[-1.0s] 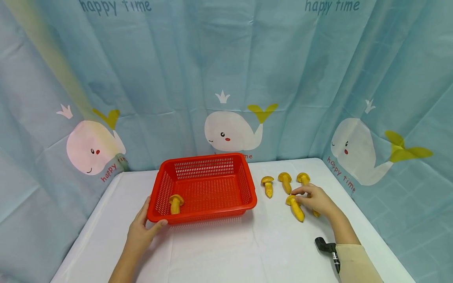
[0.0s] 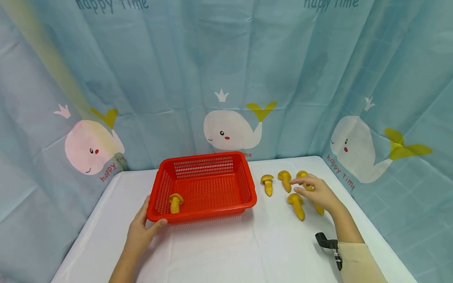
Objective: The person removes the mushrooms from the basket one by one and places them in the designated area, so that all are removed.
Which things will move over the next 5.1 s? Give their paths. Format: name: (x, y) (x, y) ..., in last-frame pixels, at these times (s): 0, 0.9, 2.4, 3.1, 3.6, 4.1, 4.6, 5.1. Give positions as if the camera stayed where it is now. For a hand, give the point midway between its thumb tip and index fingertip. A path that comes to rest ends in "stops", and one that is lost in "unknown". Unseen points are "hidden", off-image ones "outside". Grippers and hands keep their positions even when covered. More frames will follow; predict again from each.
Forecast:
right hand: (289, 187) (253, 177) (179, 176) (169, 177) (168, 190) (171, 199) stops

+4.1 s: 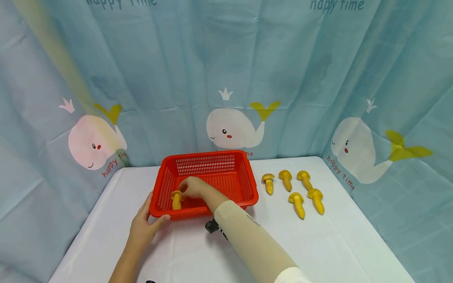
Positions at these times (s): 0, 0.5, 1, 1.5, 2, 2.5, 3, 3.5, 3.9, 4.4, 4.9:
yellow toy mushroom: (177, 200) (176, 200) (175, 200) (175, 197) (173, 191) (183, 187) (191, 180) (202, 181) (213, 183) (229, 187) (241, 194)
right hand: (173, 195) (172, 197) (170, 196) (170, 190) (167, 183) (178, 179) (186, 172) (199, 172) (212, 173) (228, 178) (241, 185)

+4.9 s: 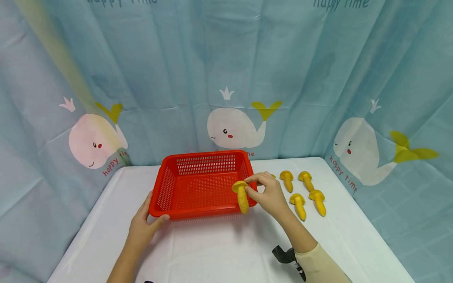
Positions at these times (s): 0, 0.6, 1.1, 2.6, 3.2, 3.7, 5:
yellow toy mushroom: (241, 195) (258, 203) (267, 203) (278, 204) stops
right hand: (241, 186) (258, 194) (267, 195) (278, 197) stops

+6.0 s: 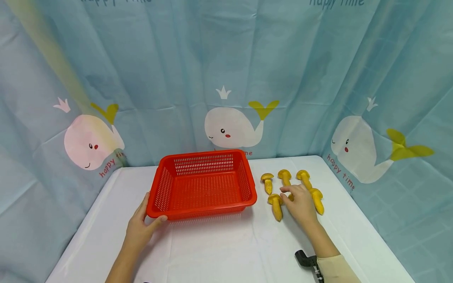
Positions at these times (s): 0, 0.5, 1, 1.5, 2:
left hand: (151, 206) (150, 205) (150, 205) (147, 207) (143, 210)
right hand: (278, 193) (278, 191) (276, 192) (280, 197) (290, 202)

